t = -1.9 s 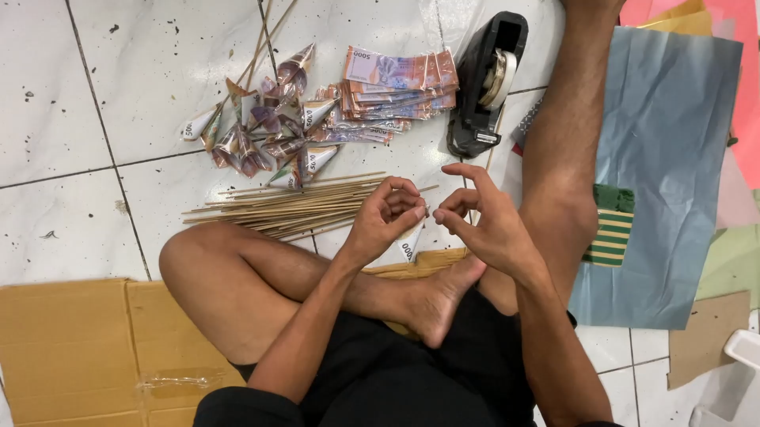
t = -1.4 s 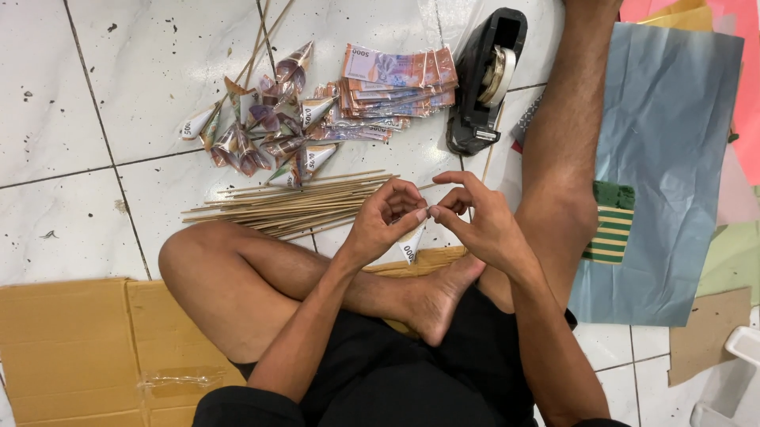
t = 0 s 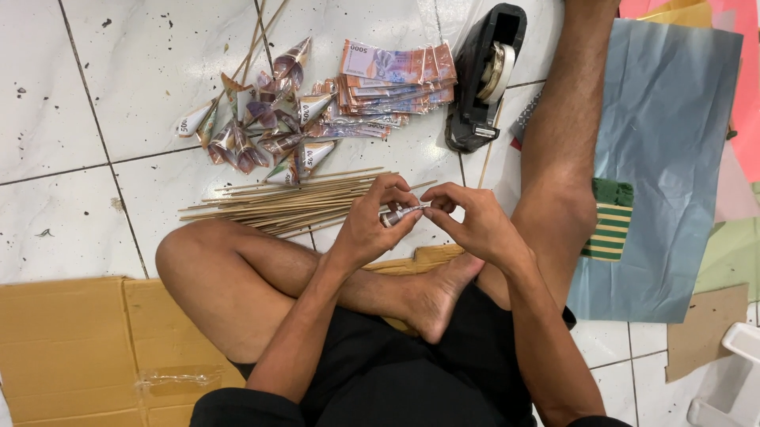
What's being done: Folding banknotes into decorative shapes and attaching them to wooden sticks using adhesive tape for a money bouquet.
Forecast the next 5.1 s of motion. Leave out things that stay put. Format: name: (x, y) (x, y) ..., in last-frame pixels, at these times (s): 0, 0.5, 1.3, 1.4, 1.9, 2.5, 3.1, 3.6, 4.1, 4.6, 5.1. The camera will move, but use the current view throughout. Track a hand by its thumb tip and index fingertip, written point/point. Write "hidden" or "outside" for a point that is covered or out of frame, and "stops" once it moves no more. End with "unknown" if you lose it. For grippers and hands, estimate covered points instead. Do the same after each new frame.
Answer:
5000 banknote folded into a cone: (400, 215) (403, 233) (405, 233) (406, 235) (416, 243) (417, 231) (414, 217) (414, 215) (411, 196) stops
left hand: (419, 215)/(409, 190) (417, 204)/(410, 192) (415, 220)/(424, 206) (414, 218)/(424, 207) (423, 231)/(428, 211) (427, 229)/(429, 209) (429, 224)/(427, 205) (429, 225)/(429, 205) (421, 204)/(406, 169) (420, 201)/(414, 184) (418, 198)/(412, 180)
right hand: (428, 216)/(419, 200) (429, 211)/(421, 201) (428, 212)/(421, 203) (428, 215)/(422, 203) (431, 222)/(426, 212) (431, 210)/(429, 212) (434, 209)/(433, 205) (430, 208)/(431, 205) (439, 197)/(437, 189) stops

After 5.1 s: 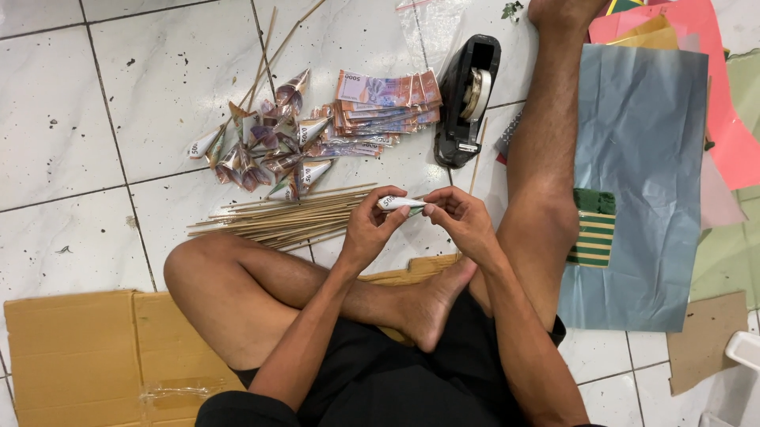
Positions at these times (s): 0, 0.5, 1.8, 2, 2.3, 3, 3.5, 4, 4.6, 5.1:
5000 banknote folded into a cone: (400, 204) (393, 200) hidden hidden hidden hidden (309, 117) stops
5000 banknote in clear plastic sleeve: (380, 90) (380, 90) (380, 90) (382, 75) (382, 48) (437, 185) (406, 204) (406, 202) (402, 213) (400, 212)
left hand: (407, 209)/(402, 193) (395, 202)/(393, 189) (352, 87)/(331, 80) (344, 75)/(339, 66) (342, 48)/(341, 27) (404, 164)/(393, 153) (388, 202)/(387, 201) (382, 203)/(384, 195) (385, 219)/(396, 192) (384, 218)/(393, 189)
right hand: (425, 207)/(424, 196) (434, 199)/(428, 189) (413, 226)/(413, 216) (410, 226)/(409, 216) (417, 212)/(414, 202) (460, 187)/(472, 167) (449, 225)/(448, 199) (433, 222)/(433, 214) (433, 220)/(425, 217) (438, 216)/(430, 219)

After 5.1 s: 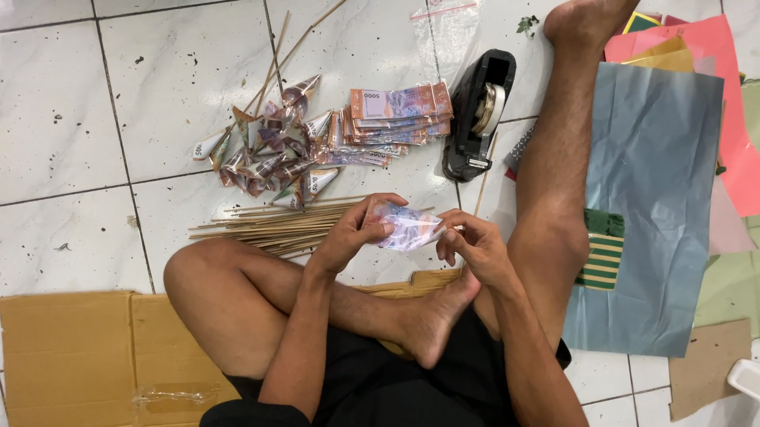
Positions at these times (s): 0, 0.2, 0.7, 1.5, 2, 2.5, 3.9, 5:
5000 banknote in clear plastic sleeve: (407, 227) (408, 228) (422, 242) (427, 229) (436, 230) (438, 240) (420, 225) (419, 217)
left hand: (390, 231)/(400, 202) (393, 225)/(405, 199) (413, 259)/(408, 234) (422, 219)/(412, 217) (421, 220)/(411, 221) (429, 221)/(436, 219) (411, 218)/(420, 208) (432, 245)/(428, 204)
right hand: (445, 232)/(437, 234) (445, 227)/(443, 236) (439, 230)/(447, 239) (449, 221)/(459, 226) (450, 220)/(473, 203) (442, 222)/(466, 204) (431, 227)/(436, 222) (438, 234)/(433, 223)

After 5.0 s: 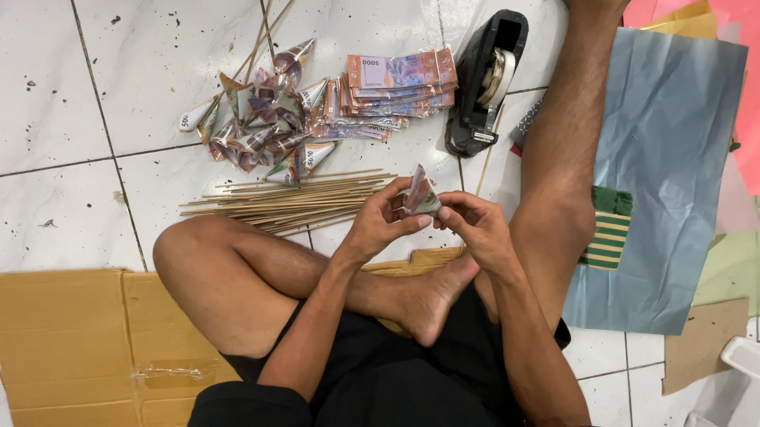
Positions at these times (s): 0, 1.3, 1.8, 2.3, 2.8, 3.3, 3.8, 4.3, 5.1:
5000 banknote in clear plastic sleeve: (420, 196) (439, 203) (436, 205) (416, 204) (414, 231) (416, 229) (404, 230) (404, 223) (405, 223)
left hand: (433, 225)/(430, 181) (423, 207)/(432, 184) (415, 195)/(421, 187) (392, 184)/(406, 179) (424, 208)/(434, 177) (437, 213)/(440, 208) (415, 198)/(426, 204) stops
right hand: (440, 213)/(435, 202) (451, 204)/(453, 205) (449, 207)/(452, 208) (457, 206)/(451, 207) (444, 188)/(441, 187) (433, 201)/(434, 202) (499, 119)/(501, 116) (490, 126)/(490, 124) (487, 141)/(488, 138)

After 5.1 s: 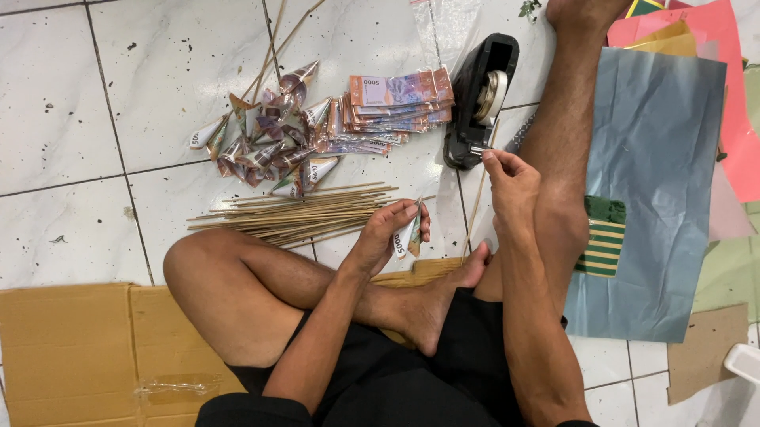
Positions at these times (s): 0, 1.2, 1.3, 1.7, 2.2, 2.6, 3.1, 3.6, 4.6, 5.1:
left hand: (415, 207)/(426, 212) (419, 211)/(429, 216) (418, 211)/(429, 217) (418, 211)/(431, 206) (423, 216)/(430, 209) (420, 216)/(427, 209) (424, 221)/(419, 207) (427, 226)/(415, 207) (428, 230)/(415, 206) (429, 237)/(425, 217)
right hand: (484, 154)/(485, 151) (465, 182)/(460, 179) (452, 184)/(448, 178) (441, 213)/(440, 180) (433, 212)/(433, 183) (429, 210)/(433, 183) (438, 210)/(441, 198) (435, 207)/(441, 185) (430, 218)/(428, 209) (434, 227)/(433, 217)

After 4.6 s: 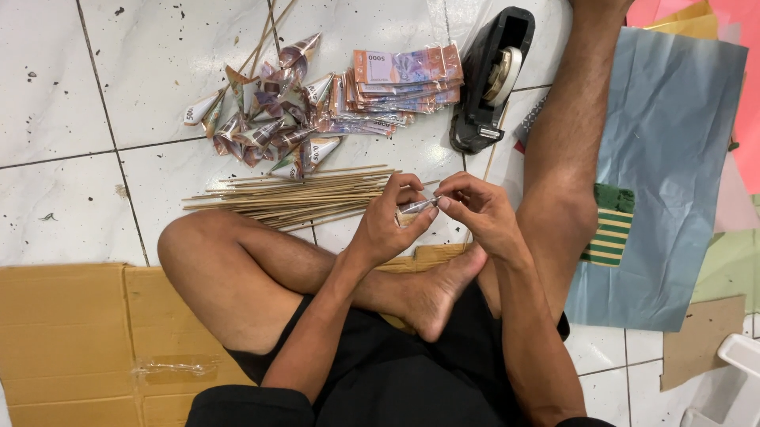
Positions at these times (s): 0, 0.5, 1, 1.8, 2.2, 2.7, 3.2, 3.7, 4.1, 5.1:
5000 banknote in clear plastic sleeve: (416, 208) (414, 230) (415, 200) (411, 204) (411, 220) (411, 225) (418, 215) (424, 186) (422, 185) (413, 186)
left hand: (433, 215)/(421, 190) (435, 223)/(432, 202) (429, 198)/(421, 185) (429, 207)/(431, 196) (428, 204)/(431, 190) (427, 205)/(429, 194) (412, 186)/(434, 191) (419, 191)/(410, 175) (409, 182)/(411, 175) (402, 181)/(402, 172)
right hand: (436, 203)/(434, 193) (440, 212)/(439, 201) (430, 191)/(432, 200) (434, 196)/(437, 198) (441, 190)/(440, 184) (426, 201)/(424, 191) (444, 192)/(445, 187) (462, 177)/(462, 173) (456, 179)/(457, 174) (448, 180)/(450, 172)

